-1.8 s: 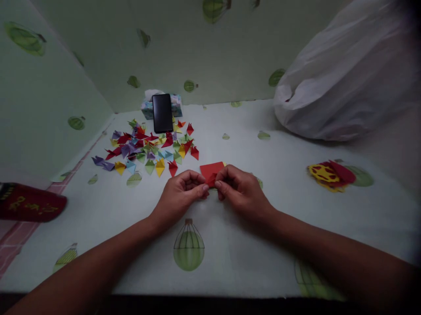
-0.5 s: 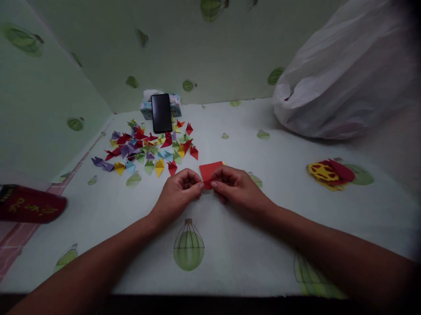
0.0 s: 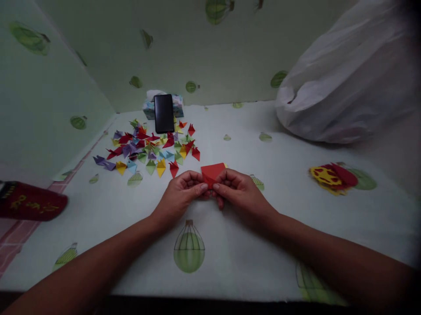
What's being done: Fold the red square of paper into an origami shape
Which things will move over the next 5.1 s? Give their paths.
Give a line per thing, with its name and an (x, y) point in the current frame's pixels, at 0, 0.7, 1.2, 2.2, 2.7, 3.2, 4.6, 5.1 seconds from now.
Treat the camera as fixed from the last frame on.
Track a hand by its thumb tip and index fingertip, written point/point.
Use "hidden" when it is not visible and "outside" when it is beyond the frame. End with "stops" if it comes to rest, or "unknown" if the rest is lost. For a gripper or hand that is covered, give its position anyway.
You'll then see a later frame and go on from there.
right hand: (211, 184)/(219, 189) (209, 186)/(218, 195) (209, 186)/(216, 197) (210, 186)/(215, 197) (210, 184)/(215, 195) (210, 185)/(214, 195) (258, 310)/outside (213, 187)/(214, 191)

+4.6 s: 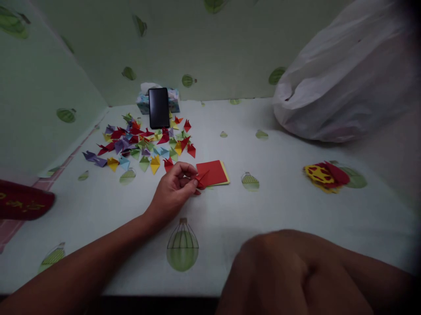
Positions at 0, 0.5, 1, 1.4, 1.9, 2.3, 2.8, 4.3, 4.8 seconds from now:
left hand: (201, 181)/(195, 175) (203, 186)/(200, 180) (203, 185)/(198, 173) (206, 186)/(200, 179) (205, 185)/(201, 187) (204, 186)/(198, 187) (202, 184)/(196, 186) (205, 185)/(202, 181) (203, 185)/(201, 183)
right hand: outside (207, 185)/(208, 190) (207, 182)/(215, 188) (208, 180)/(215, 188) (207, 182)/(215, 190) (207, 180)/(213, 189) (203, 186)/(210, 192) (203, 189)/(210, 189) (204, 187)/(211, 188)

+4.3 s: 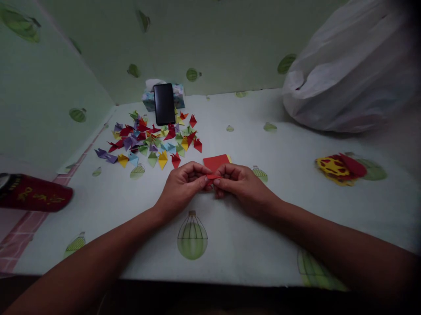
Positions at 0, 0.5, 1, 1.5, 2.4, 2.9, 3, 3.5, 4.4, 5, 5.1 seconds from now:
left hand: (213, 178)/(210, 174) (212, 178)/(209, 176) (210, 179)/(209, 178) (210, 181)/(211, 181) (212, 179)/(210, 170) (217, 178)/(208, 181) (216, 180)/(209, 182) (215, 184)/(209, 185) (216, 186)/(211, 188) stops
right hand: (211, 182)/(218, 183) (213, 180)/(219, 181) (214, 180)/(221, 182) (214, 178)/(221, 180) (216, 170)/(222, 178) (215, 172)/(223, 178) (215, 173)/(222, 181) (213, 174)/(219, 184) (213, 176)/(221, 187) stops

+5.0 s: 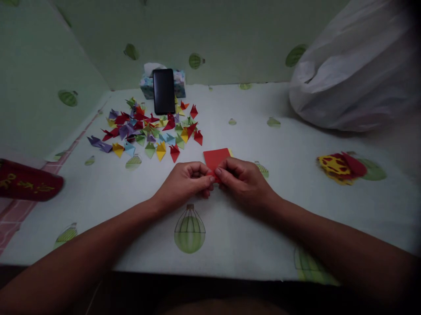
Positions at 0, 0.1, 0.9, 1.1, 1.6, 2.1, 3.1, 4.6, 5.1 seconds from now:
folded red origami paper: (214, 176) (214, 176) (212, 170) (213, 170) (213, 167) (215, 168) (213, 179) (211, 174) (215, 168)
left hand: (218, 178)/(213, 182) (218, 178)/(214, 183) (212, 162)/(211, 176) (216, 168)/(212, 173) (210, 162)/(207, 170) (217, 170)/(210, 178) (218, 172)/(213, 180) (211, 166)/(206, 172) (215, 169)/(210, 175)
right hand: (215, 170)/(223, 182) (217, 170)/(224, 182) (215, 168)/(226, 180) (216, 169)/(226, 181) (218, 163)/(222, 174) (218, 165)/(223, 171) (216, 173)/(220, 178) (213, 176)/(218, 185) (218, 170)/(225, 177)

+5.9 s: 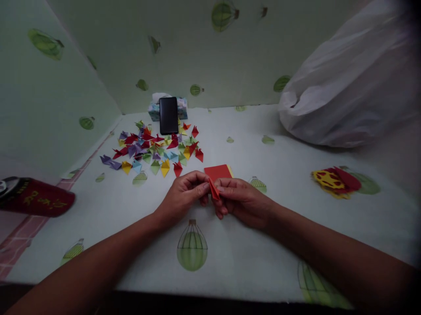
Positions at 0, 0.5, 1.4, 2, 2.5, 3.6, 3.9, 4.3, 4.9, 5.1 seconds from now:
folded red origami paper: (214, 190) (215, 184) (224, 199) (228, 202) (228, 200) (214, 187) (213, 188) (211, 193) (210, 195) (213, 191)
left hand: (214, 185)/(211, 186) (218, 187)/(215, 190) (215, 203)/(220, 205) (222, 207)/(223, 213) (219, 202)/(221, 206) (215, 186)/(211, 188) (217, 186)/(212, 188) (214, 185)/(209, 192) (214, 184)/(208, 192) (217, 186)/(212, 193)
right hand: (215, 189)/(218, 196) (215, 182)/(220, 192) (220, 191)/(219, 186) (217, 202)/(219, 192) (219, 202)/(216, 197) (215, 189)/(218, 195) (213, 192)/(221, 197) (213, 197)/(220, 202) (209, 194)/(214, 203) (213, 186)/(219, 199)

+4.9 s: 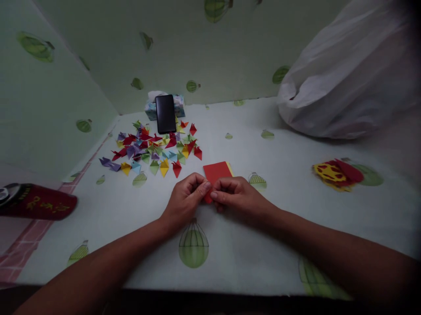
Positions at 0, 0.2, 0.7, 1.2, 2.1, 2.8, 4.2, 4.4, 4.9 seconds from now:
folded red origami paper: (209, 194) (212, 190) (216, 193) (216, 191) (216, 192) (216, 188) (209, 180) (210, 181) (211, 185)
left hand: (213, 183)/(207, 191) (216, 185)/(211, 192) (223, 198)/(214, 206) (221, 196)/(215, 205) (221, 196)/(211, 205) (217, 189)/(212, 202) (210, 183)/(206, 183) (214, 185)/(206, 181) (210, 187)/(212, 189)
right hand: (208, 193)/(213, 202) (211, 185)/(218, 198) (214, 181)/(226, 195) (213, 181)/(223, 198) (213, 182)/(227, 205) (214, 178)/(225, 199) (218, 183)/(222, 185) (217, 186)/(219, 187) (215, 186)/(217, 189)

